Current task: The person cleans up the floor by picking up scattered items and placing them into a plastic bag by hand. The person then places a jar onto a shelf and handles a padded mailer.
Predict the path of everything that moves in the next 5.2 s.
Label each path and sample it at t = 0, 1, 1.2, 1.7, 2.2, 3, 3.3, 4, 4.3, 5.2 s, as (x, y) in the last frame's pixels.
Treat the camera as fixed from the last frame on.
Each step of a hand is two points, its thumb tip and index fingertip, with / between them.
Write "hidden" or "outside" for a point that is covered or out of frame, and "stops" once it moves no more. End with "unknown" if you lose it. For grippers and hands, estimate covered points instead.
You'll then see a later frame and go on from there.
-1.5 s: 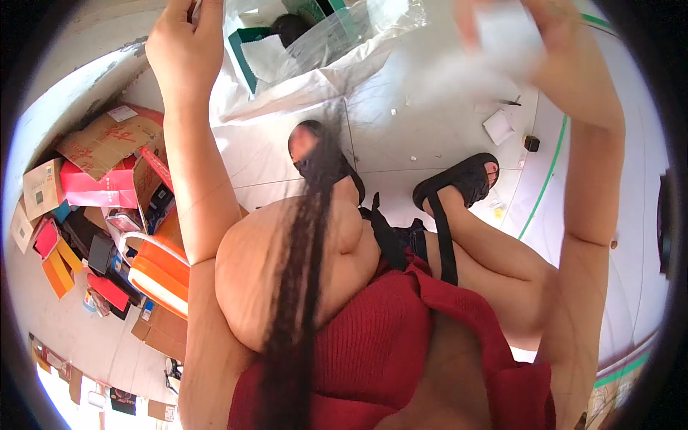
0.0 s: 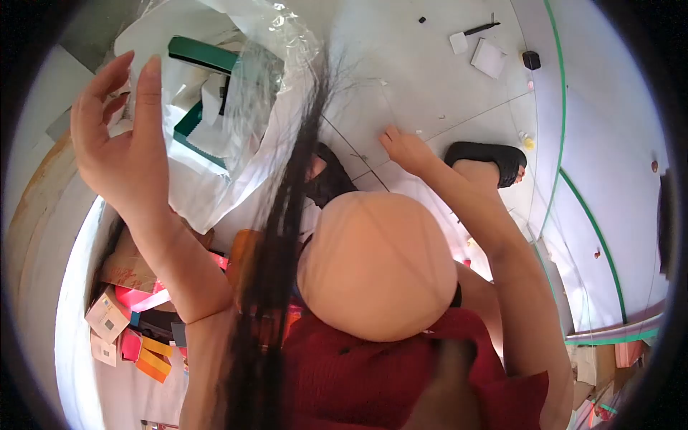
white plastic bag: (215, 107) (229, 120) (229, 118) (229, 119) (208, 110) (413, 15) (412, 4) (424, 2) outside outside
black pen-like tool: (480, 28) (480, 28) (480, 28) (480, 28) (480, 28) (480, 28) (480, 28) (480, 28) (480, 28) (494, 20)
left hand: (154, 63)/(136, 59) (144, 131)/(114, 133) (150, 127)/(107, 130) (152, 129)/(118, 130) (148, 142)/(123, 142) (189, 0)/outside outside outside outside outside
right hand: (393, 145)/(389, 140) (397, 148)/(394, 139) (401, 150)/(401, 135) (399, 147)/(399, 138) (299, 177)/(311, 172) (557, 101)/(571, 88) (493, 75)/(503, 45) (565, 28)/(561, 11) (474, 47)/(465, 31) (494, 18)/(498, 22)

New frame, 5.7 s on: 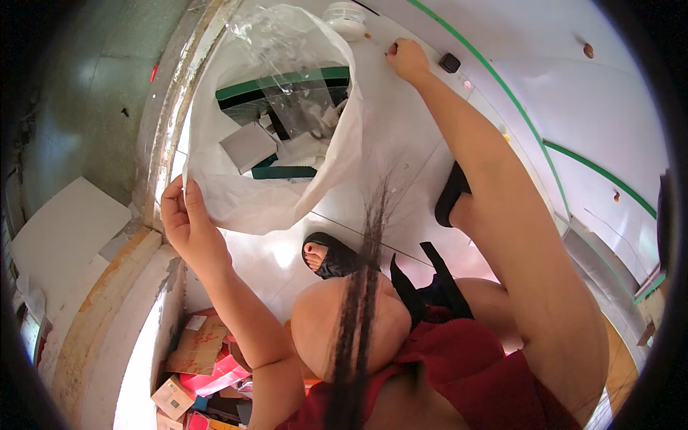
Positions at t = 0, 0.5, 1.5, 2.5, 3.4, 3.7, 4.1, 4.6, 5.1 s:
white plastic bag: (274, 124) (275, 121) (275, 121) (282, 124) (284, 111) (275, 115) (304, 131) (414, 145) (555, 244)
black pen-like tool: (389, 54) (403, 75) hidden hidden hidden hidden hidden hidden hidden
left hand: (186, 182)/(188, 173) (187, 183)/(185, 174) (190, 182)/(187, 172) (200, 177)/(199, 167) (228, 149)/(227, 137) (221, 158)/(219, 144) (246, 163)/(235, 151) (380, 194)/(356, 173) (574, 261)/(574, 244)
right hand: (390, 50)/(392, 47) (372, 31)/(376, 34) (446, 75)/(443, 69) (465, 94)/(464, 82) unknown

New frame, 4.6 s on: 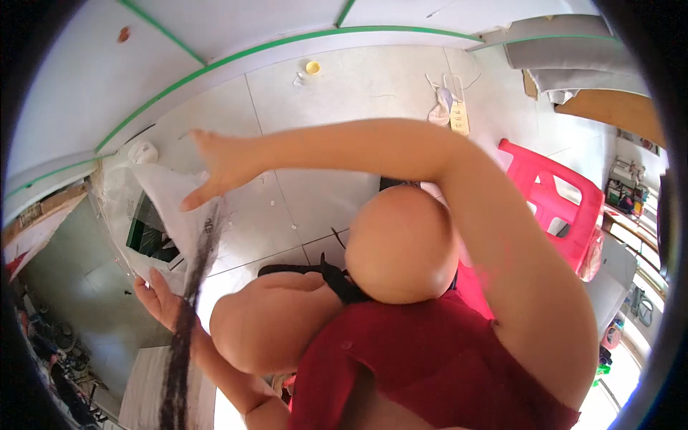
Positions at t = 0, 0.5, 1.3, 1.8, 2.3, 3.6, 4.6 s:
white plastic bag: (159, 220) (335, 114) (369, 103) (370, 99) (367, 99) (367, 97) (361, 98)
bunch of face masks and tan card: (449, 110) (449, 110) (452, 114) (445, 112) (437, 111) (381, 70) (350, 111)
left hand: (149, 270)/(148, 265) (237, 156)/(225, 144) (304, 98)/(287, 97) (302, 93)/(287, 97) (302, 89)/(291, 92) (314, 73)/(301, 78) (302, 82)/(293, 80)
right hand: (191, 207)/(201, 134) (410, 76)/(416, 66) (467, 104)/(470, 102) (448, 105)/(464, 109) (440, 104)/(453, 108) (406, 84)/(410, 73) (461, 66)/(465, 60)

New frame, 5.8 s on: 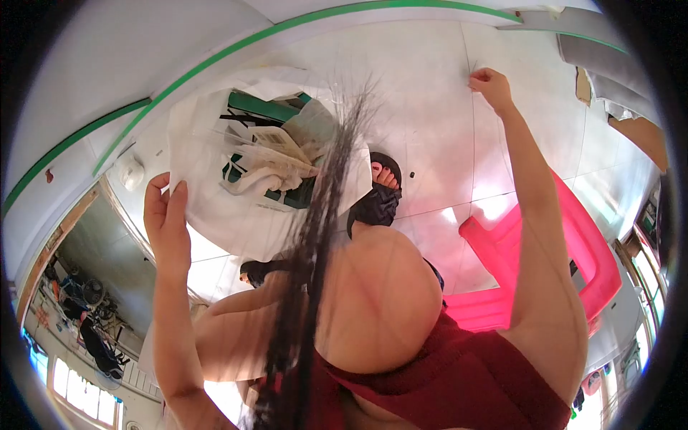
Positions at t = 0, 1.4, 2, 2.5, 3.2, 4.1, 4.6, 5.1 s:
white plastic bag: (267, 161) (269, 158) (270, 162) (243, 180) (175, 194) (153, 161) stops
thin piece of string: (473, 71) (447, 96) (442, 106) (408, 132) (334, 191) hidden hidden hidden
small white scrap: hidden hidden hidden hidden (178, 297) (223, 191) hidden hidden
left hand: (179, 184)/(176, 175) (186, 168)/(185, 159) (183, 173)/(183, 160) (181, 195)/(179, 180) (97, 241)/(97, 229) (238, 214)/(238, 208) (204, 227)/(203, 223) (213, 226)/(209, 223)
right hand: (471, 79)/(472, 74) (463, 84)/(449, 72) (459, 85)/(459, 78) (309, 179)/(288, 137) (227, 66)/(246, 31) (219, 251)/(214, 237) (262, 240)/(264, 237) (246, 241)/(244, 239)

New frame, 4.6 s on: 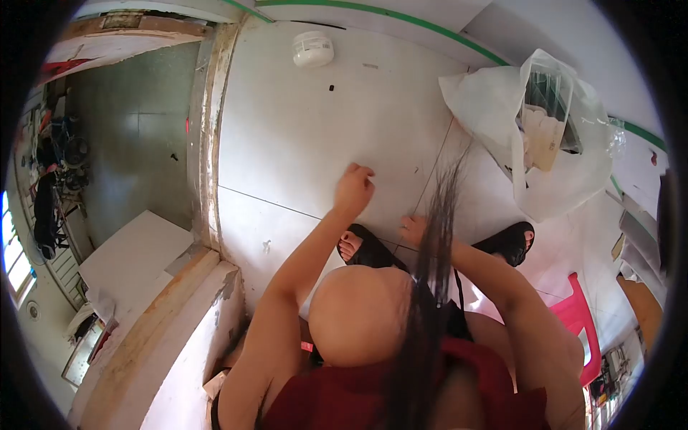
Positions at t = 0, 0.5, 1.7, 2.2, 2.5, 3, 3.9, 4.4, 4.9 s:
white plastic jar: (313, 49) (313, 49) (313, 49) (313, 49) (313, 49) (316, 52) (316, 133) stops
thin black stick: (318, 24) (318, 24) (318, 24) (318, 24) (318, 24) (318, 24) (318, 24) (302, 52) (319, 76)
small black cap: (331, 87) (331, 87) (331, 87) (331, 87) (331, 87) (331, 87) (331, 87) (331, 87) (313, 92)
left hand: (363, 177)/(364, 172) (367, 182)/(364, 176) (336, 28)/(336, 27) (346, 35)/(348, 36) (363, 37)/(357, 32) (333, 56)/(311, 33) (322, 128)/(301, 117) stops
right hand: (411, 232)/(411, 229) (413, 224)/(410, 221) (543, 164)/(558, 145) (534, 163)/(549, 144) (526, 164)/(537, 146) (485, 184)/(487, 173) (334, 52)/(333, 39) (310, 47)/(303, 37) (325, 81)/(326, 77)

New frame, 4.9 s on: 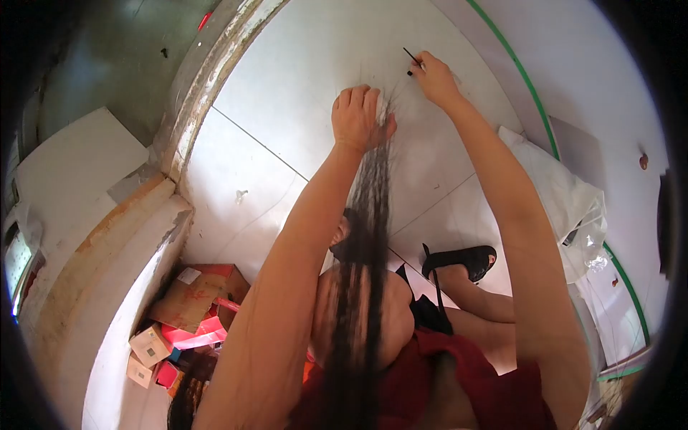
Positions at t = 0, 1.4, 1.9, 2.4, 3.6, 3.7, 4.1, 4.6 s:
white plastic jar: (376, 111) (365, 111) (365, 111) (371, 113) (472, 214) (483, 234) (462, 242) (469, 232)
small crumpled wrapper scrap: (241, 196) (249, 189) (528, 285) hidden hidden hidden hidden hidden
white printed label: hidden hidden hidden hidden (573, 302) (569, 286) (548, 226) (548, 226)
tiny dark bit of debris: hidden hidden hidden hidden (541, 320) (541, 320) (471, 282) (523, 276)
left hand: (388, 111)/(379, 89) (250, 190)/(245, 184) (535, 285)/(541, 262) (376, 130)/(389, 94) (472, 236)/(498, 199) (480, 254)/(510, 221) (461, 260)/(494, 233) (470, 259)/(496, 220)
right hand: (416, 66)/(416, 62) (598, 241)/(607, 221) (537, 281)/(537, 272) (581, 272)/(589, 255) (577, 310)/(585, 304) (585, 300)/(592, 293) (481, 278)/(481, 282) (527, 276)/(528, 274)

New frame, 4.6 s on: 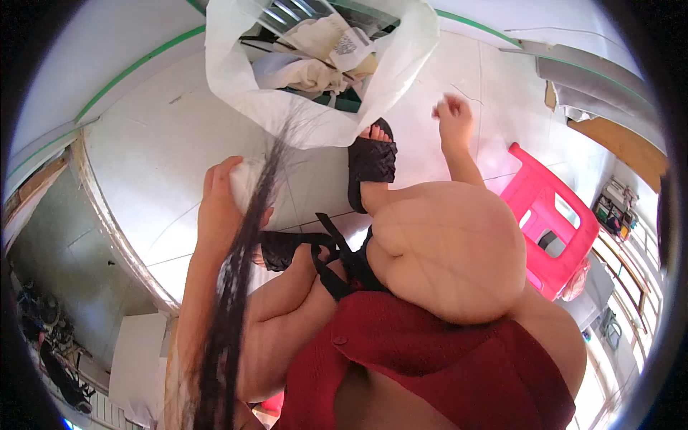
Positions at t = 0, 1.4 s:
white plastic jar: (251, 186) (185, 242)
left hand: (265, 207)/(236, 159) (200, 267)/(137, 222)
right hand: (442, 101)/(444, 96) (438, 223)/(376, 202)

